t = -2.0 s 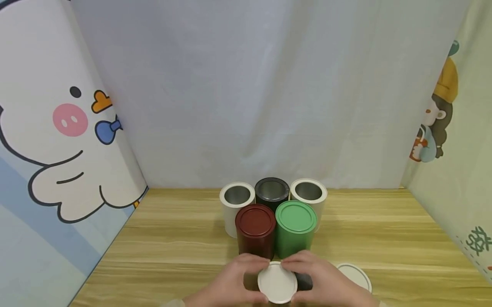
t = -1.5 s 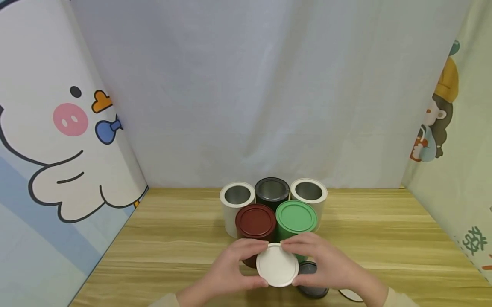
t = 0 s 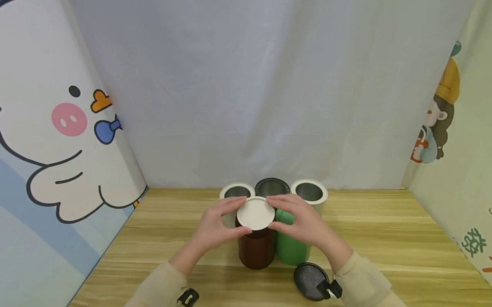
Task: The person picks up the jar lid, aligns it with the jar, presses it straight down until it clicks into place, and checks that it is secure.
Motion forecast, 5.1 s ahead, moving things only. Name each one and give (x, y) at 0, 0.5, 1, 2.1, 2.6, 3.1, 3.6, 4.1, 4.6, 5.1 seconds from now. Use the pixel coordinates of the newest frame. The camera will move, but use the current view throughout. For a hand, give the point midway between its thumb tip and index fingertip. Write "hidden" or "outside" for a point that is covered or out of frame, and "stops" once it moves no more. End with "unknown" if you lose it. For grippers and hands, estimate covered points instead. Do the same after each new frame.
white round lid: (255, 213) (251, 203) (245, 195) (237, 193) stops
left hand: (246, 211) (242, 201) (237, 193) (230, 191) stops
right hand: (264, 209) (258, 201) (252, 193) (243, 196) (243, 197) (242, 192) (244, 198) stops

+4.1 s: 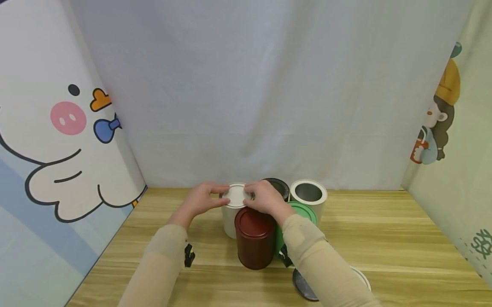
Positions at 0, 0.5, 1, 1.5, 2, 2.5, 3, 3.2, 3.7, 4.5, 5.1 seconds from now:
left hand: (228, 192) (228, 192) (228, 192) (228, 195) (228, 194) (228, 195) (228, 198) (230, 200) (242, 210) (261, 230) (286, 254)
right hand: (244, 198) (246, 198) (244, 199) (244, 198) (243, 199) (242, 200) (251, 200) (255, 203) (266, 212) (292, 224) (306, 237)

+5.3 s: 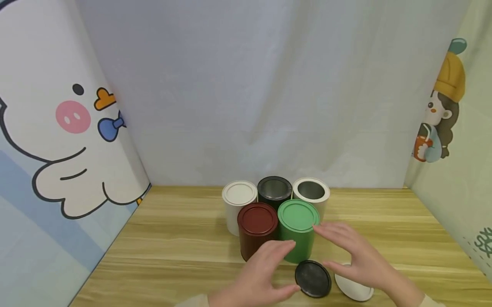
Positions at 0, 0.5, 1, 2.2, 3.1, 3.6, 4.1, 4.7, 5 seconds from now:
black round lid: (313, 279) (313, 279) (313, 279) (313, 279) (307, 284) (305, 285) (303, 286) (307, 275) (307, 271)
left hand: (292, 258) (290, 264) (293, 267) (291, 274) (291, 275) (291, 276) (290, 277) (290, 266) (291, 263)
right hand: (311, 241) (312, 256) (314, 263) (314, 273) (306, 276) (303, 277) (303, 277) (307, 269) (308, 265)

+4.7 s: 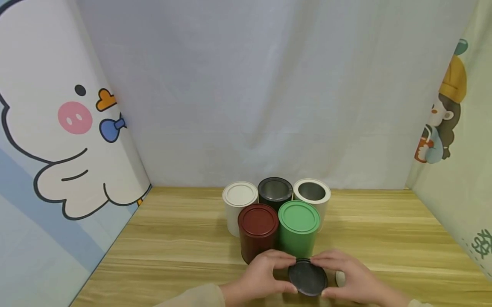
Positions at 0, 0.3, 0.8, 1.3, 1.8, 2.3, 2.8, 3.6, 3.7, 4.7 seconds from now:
black round lid: (307, 277) (308, 273) (308, 258) (302, 243) (291, 227) (283, 208) (277, 195) (275, 185) stops
left hand: (291, 267) (292, 264) (291, 252) (286, 238) (275, 222) (267, 205) (264, 192) (262, 184) stops
right hand: (307, 270) (309, 266) (310, 253) (303, 239) (292, 223) (286, 206) (281, 193) (279, 184) stops

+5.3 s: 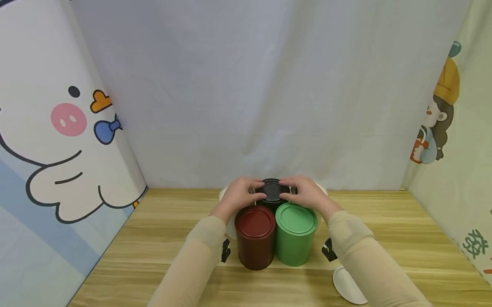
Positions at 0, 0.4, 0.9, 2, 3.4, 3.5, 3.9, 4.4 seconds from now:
right hand: (275, 187) (274, 188) (274, 189) (274, 189) (276, 187) (277, 187) (283, 188) (290, 198)

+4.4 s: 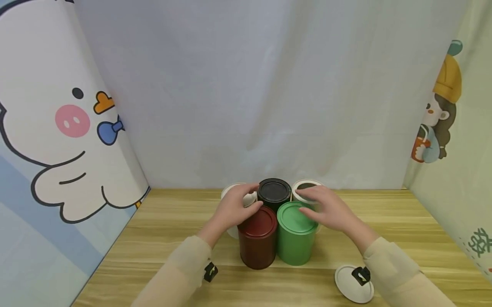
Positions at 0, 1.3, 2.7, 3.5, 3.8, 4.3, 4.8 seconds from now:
white round lid: (354, 284) (354, 284) (354, 283) (349, 284) (342, 286) (331, 288) (329, 288)
left hand: (257, 192) (277, 229) (310, 269) (316, 277) (315, 277) (312, 280) (311, 281)
right hand: (292, 198) (325, 238) (345, 273) (342, 276) (335, 277) (325, 278) (325, 277)

